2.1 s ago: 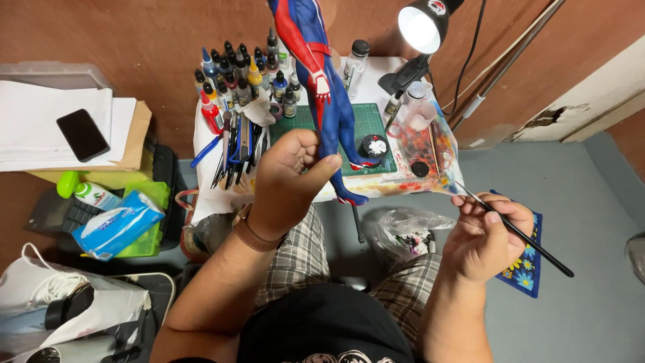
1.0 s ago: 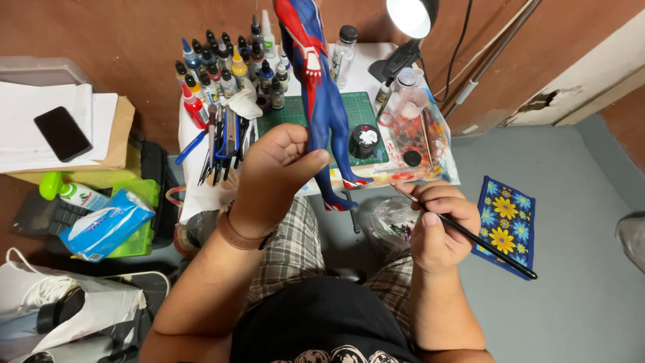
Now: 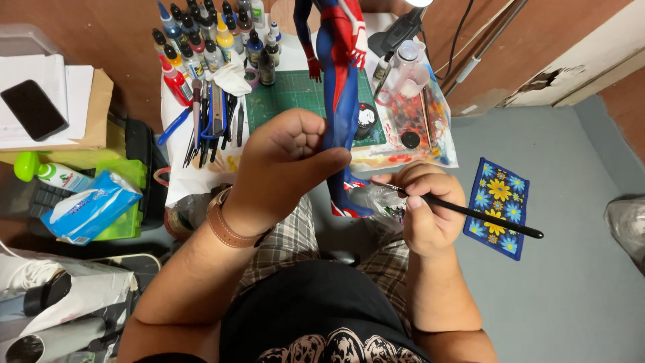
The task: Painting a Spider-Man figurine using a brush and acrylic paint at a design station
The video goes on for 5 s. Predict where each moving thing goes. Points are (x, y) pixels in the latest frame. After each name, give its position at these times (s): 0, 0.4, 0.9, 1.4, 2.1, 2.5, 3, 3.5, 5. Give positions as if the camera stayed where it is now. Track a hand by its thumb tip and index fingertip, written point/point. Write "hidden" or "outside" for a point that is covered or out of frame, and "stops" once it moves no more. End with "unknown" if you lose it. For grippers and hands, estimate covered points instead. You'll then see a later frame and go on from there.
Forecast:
Spider-Man figurine: (340, 55) (338, 60) (335, 61) (337, 58) (336, 57) (334, 57) (334, 59) (334, 59) (269, 85)
black-handled fine paintbrush: (460, 210) (450, 212) (440, 213) (433, 221) (433, 221) (432, 221) (426, 221) (422, 222) (419, 125)
left hand: (347, 151)/(334, 144) (349, 152)/(339, 144) (347, 147)/(339, 140) (349, 149)/(339, 139) (347, 149)/(338, 140) (346, 150)/(336, 141) (346, 150)/(337, 140) (345, 151)/(336, 140) (288, 149)/(282, 141)
right hand: (411, 198)/(410, 194) (406, 198)/(404, 196) (398, 201)/(395, 199) (394, 207)/(393, 203) (394, 206)/(392, 204) (392, 206)/(390, 203) (386, 204)/(383, 203) (382, 203)/(381, 202) (398, 118)/(397, 115)

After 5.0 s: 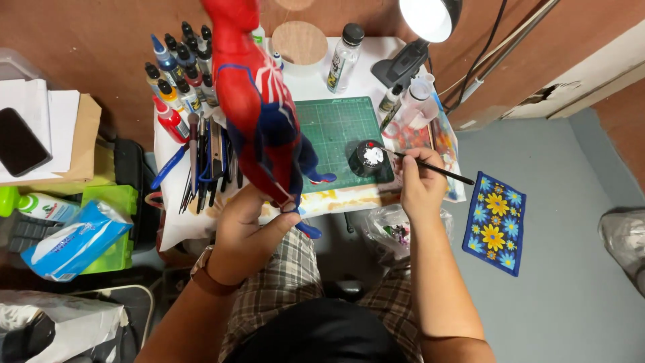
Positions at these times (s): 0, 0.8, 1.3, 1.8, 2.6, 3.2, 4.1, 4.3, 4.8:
Spider-Man figurine: (274, 141) (275, 107) (286, 98) (298, 98) (319, 103) (325, 107) stops
black-handled fine paintbrush: (428, 165) (433, 164) (450, 187) (458, 203) (434, 266) (420, 269) stops
left hand: (295, 210)/(288, 201) (303, 187)/(289, 178) (309, 170)/(294, 162) (321, 179)/(304, 167) (336, 187)/(318, 169) (339, 189)/(323, 174) stops
right hand: (407, 157)/(406, 154) (411, 154)/(410, 153) (434, 177)/(433, 171) (441, 193)/(441, 186) (398, 256)/(404, 247) (380, 256)/(383, 248) stops

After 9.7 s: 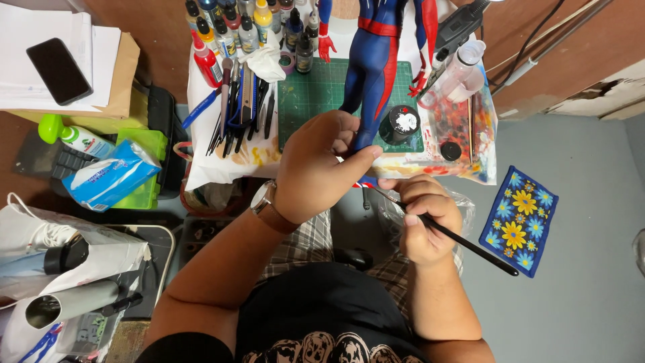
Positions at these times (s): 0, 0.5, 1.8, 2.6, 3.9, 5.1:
Spider-Man figurine: (374, 53) (371, 52) (370, 52) (369, 52) (328, 62) (338, 43)
black-handled fine paintbrush: (447, 232) (435, 233) (434, 232) (438, 229) (454, 137) (473, 169)
left hand: (372, 145)/(357, 124) (370, 144)/(356, 124) (370, 143)/(353, 124) (369, 144)/(353, 126) (320, 122)/(321, 117) (340, 129)/(331, 128)
right hand: (406, 217)/(407, 211) (394, 214)/(397, 209) (395, 211)/(398, 207) (399, 209)/(402, 205) (431, 123)/(435, 119) (448, 155)/(456, 153)

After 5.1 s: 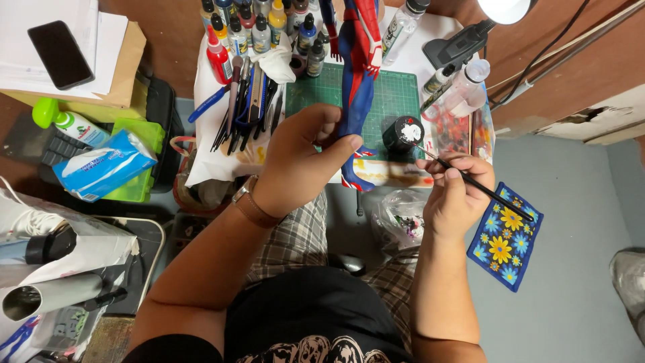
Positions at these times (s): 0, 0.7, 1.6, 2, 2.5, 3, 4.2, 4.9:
Spider-Man figurine: (359, 52) (374, 62) (381, 62) (382, 62) (381, 63) (381, 63) (383, 64) (378, 67)
black-handled fine paintbrush: (476, 184) (449, 200) (442, 208) (440, 208) (440, 208) (441, 209) (442, 208) (445, 202)
left hand: (354, 136)/(344, 134) (358, 147)/(348, 144) (367, 152)/(358, 148) (368, 152)/(358, 149) (366, 153)/(356, 148) (366, 153)/(357, 149) (366, 154)/(356, 149) (362, 151)/(351, 145)
right hand: (452, 168)/(459, 167) (415, 187)/(418, 186) (405, 188)/(408, 187) (404, 188)/(406, 188) (403, 188)/(405, 187) (403, 189)/(406, 188) (404, 189)/(408, 188) (410, 188)/(411, 187)

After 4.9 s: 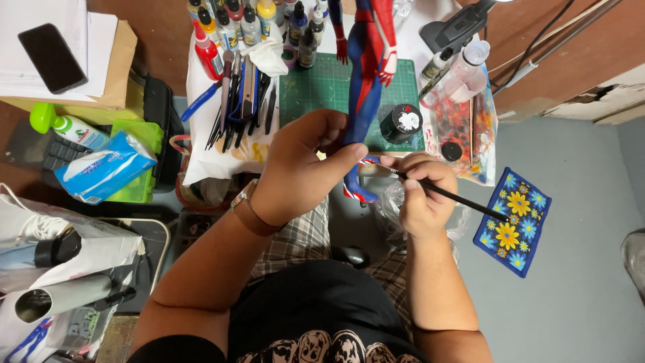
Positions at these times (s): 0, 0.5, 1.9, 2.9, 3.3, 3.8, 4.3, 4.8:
Spider-Man figurine: (367, 54) (340, 55) (345, 46) (360, 35) (342, 23) (338, 18) (350, 24) (378, 71)
black-handled fine paintbrush: (443, 193) (478, 199) (524, 236) (525, 237) (524, 242) (499, 239) (503, 239) (486, 225)
left hand: (355, 143)/(344, 138) (329, 144)/(326, 132) (344, 124)/(363, 109) (345, 111)/(363, 99) (336, 112)/(356, 92) (348, 110)/(364, 91) (351, 107)/(368, 91) (345, 119)/(364, 107)
right hand: (407, 179)/(409, 178) (448, 180)/(452, 180) (502, 217)/(510, 215) (503, 217)/(509, 214) (501, 219)/(507, 216) (475, 221)/(479, 214) (480, 216)/(484, 211) (483, 181)/(474, 169)

